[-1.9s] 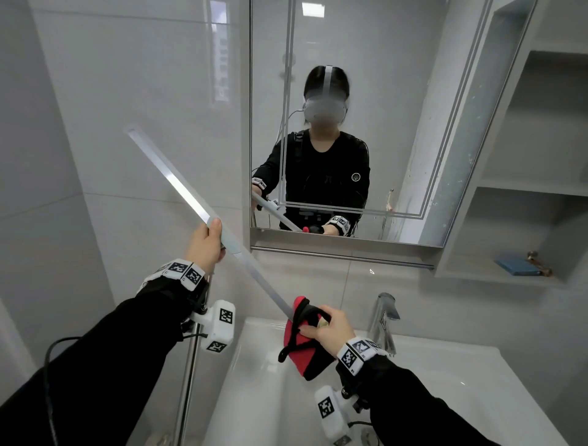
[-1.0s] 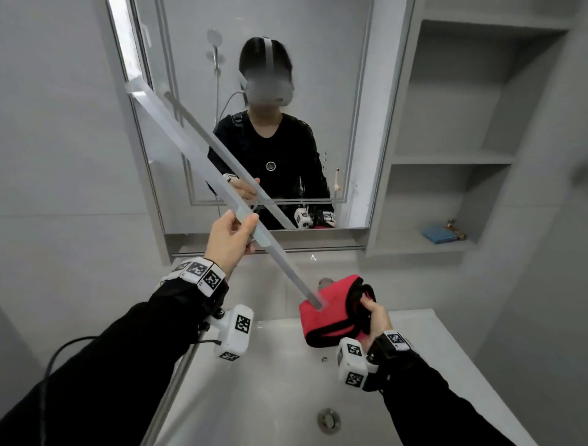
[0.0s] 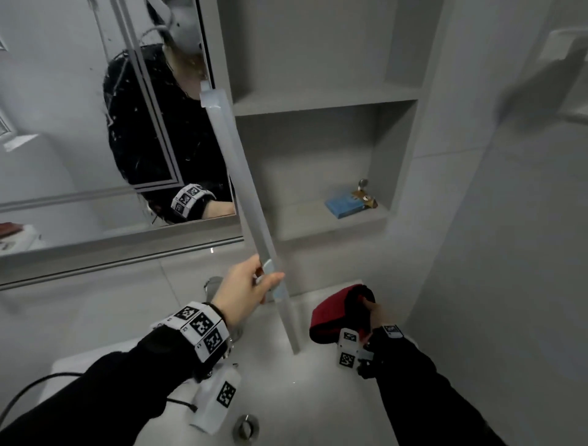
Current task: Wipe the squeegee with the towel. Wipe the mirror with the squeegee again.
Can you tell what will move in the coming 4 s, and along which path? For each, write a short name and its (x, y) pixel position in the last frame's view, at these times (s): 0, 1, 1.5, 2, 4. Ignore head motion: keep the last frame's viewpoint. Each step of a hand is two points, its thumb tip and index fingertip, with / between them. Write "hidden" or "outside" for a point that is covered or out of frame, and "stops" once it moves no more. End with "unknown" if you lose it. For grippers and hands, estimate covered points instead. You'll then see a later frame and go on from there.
long-handled squeegee: (270, 272) (302, 277) (251, 260) outside hidden
red towel with black trim: (339, 314) (351, 313) (319, 326) (319, 326) hidden
left hand: (280, 271)/(274, 273) (309, 287)/(302, 284) (265, 280)/(254, 274) outside unknown
right hand: (357, 297)/(351, 305) (346, 342)/(356, 324) (304, 260)/(297, 276) (77, 307)/(59, 294) unknown

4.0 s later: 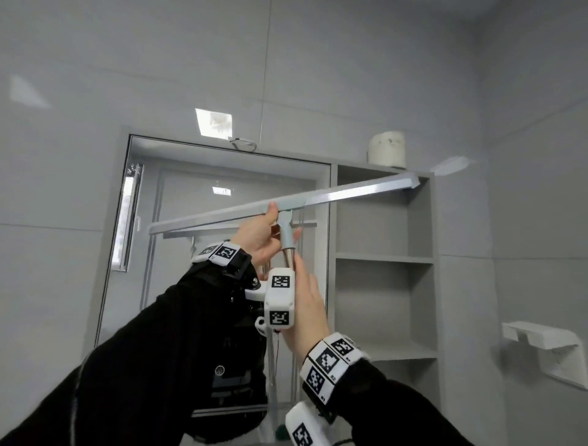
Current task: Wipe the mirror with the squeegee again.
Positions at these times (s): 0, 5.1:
long-handled squeegee: (286, 213) (282, 229)
left hand: (276, 203)/(287, 213) (249, 224)/(252, 218)
right hand: (270, 291)/(289, 247) (277, 265)/(288, 261)

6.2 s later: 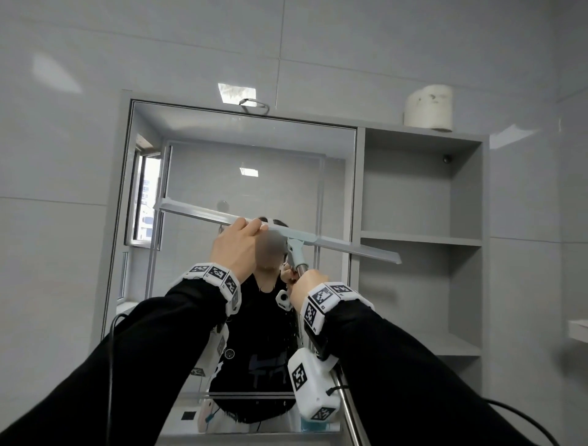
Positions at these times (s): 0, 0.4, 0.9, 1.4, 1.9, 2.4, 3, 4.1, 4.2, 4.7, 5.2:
long-handled squeegee: (295, 243) (293, 258) (290, 275) (290, 290) (284, 315) (281, 341) (276, 378) (272, 431) (271, 436) outside outside
left hand: (254, 247)/(260, 232) (254, 255)/(260, 239) (249, 276)/(251, 270) (243, 297)/(251, 280) (240, 311)/(252, 291) (236, 336)/(250, 314) (217, 400)/(234, 378) outside/(224, 437) outside/(224, 445) outside outside
right hand: (294, 283)/(301, 276) (290, 298)/(298, 295) (292, 318)/(299, 311) (302, 331)/(306, 329) (297, 366)/(294, 363) (294, 391)/(300, 385) (294, 434)/(303, 426) outside outside outside outside

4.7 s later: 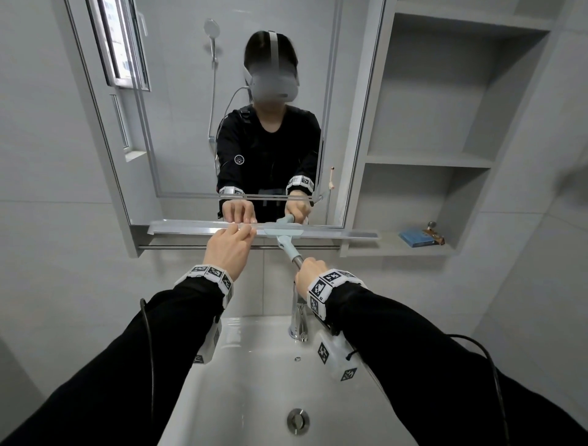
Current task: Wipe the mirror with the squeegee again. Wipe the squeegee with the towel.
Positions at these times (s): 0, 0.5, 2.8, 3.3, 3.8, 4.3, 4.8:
long-handled squeegee: (284, 238) (291, 246) (347, 289) (356, 323) (349, 328) (349, 337) (344, 332)
red towel with black trim: hidden hidden hidden (402, 339) (400, 338) (401, 292) (396, 249)
left hand: (234, 254)/(245, 239) (244, 252)/(239, 253) (348, 287)/(345, 295) (358, 321)/(351, 325) (351, 330)/(349, 316) (342, 347)/(354, 334) (337, 338)/(349, 322)
right hand: (303, 276)/(312, 267) (305, 283)/(313, 283) unknown

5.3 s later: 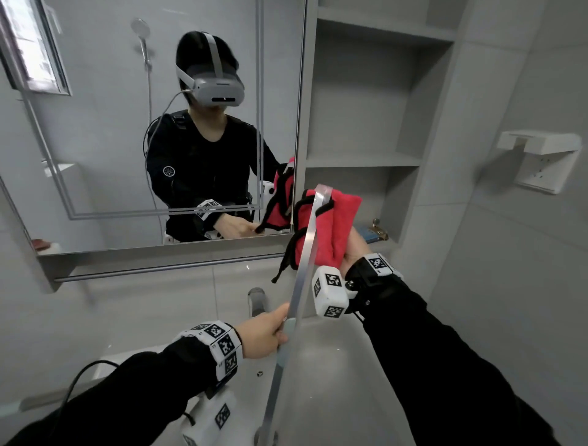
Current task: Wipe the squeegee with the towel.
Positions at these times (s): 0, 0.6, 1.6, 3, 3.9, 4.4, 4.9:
long-handled squeegee: (288, 329) (282, 331) (274, 311) (251, 303) (260, 287) (249, 290) (188, 257)
red towel with black trim: (327, 226) (305, 221) (288, 244) (270, 277) (265, 327) (253, 331) (196, 337)
left hand: (286, 331)/(302, 305) (281, 323)/(286, 309) (278, 295)/(263, 311) (240, 284)/(217, 321) (245, 286)/(223, 328) (235, 293)/(205, 335) (169, 247)/(144, 304)
right hand: (324, 208)/(313, 219) (303, 188)/(300, 204) (282, 213)/(284, 225) (266, 244)/(263, 256) (261, 293)/(260, 299) (246, 297)/(251, 298) (184, 304)/(193, 295)

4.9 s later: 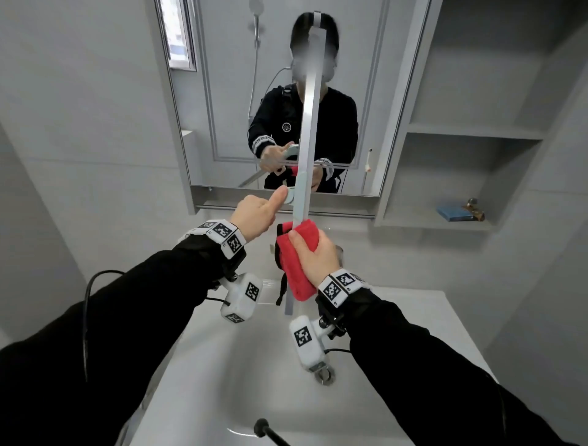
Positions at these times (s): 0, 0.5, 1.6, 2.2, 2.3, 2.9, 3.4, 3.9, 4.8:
long-handled squeegee: (300, 195) (289, 180) (265, 109) (274, 101) (273, 97) (268, 120) (247, 136) (216, 126) (197, 152)
red towel with black trim: (296, 259) (288, 263) (354, 196) (387, 155) (396, 150) (298, 204) (284, 209) (307, 263) (308, 261)
left hand: (286, 185)/(266, 223) (275, 169)/(257, 209) (270, 98)/(270, 146) (276, 82)/(290, 114) (274, 81)/(289, 115) (263, 109)/(284, 122) (250, 120)/(269, 130) (213, 113)/(239, 119) (265, 195)/(260, 193)
right hand: (291, 231)/(296, 228) (279, 236)/(287, 236) (333, 191)/(337, 175) (404, 123)/(410, 133) (421, 115)/(420, 130) (276, 183)/(296, 170) (266, 201)/(284, 190) (283, 257)/(302, 237) (288, 257)/(304, 237)

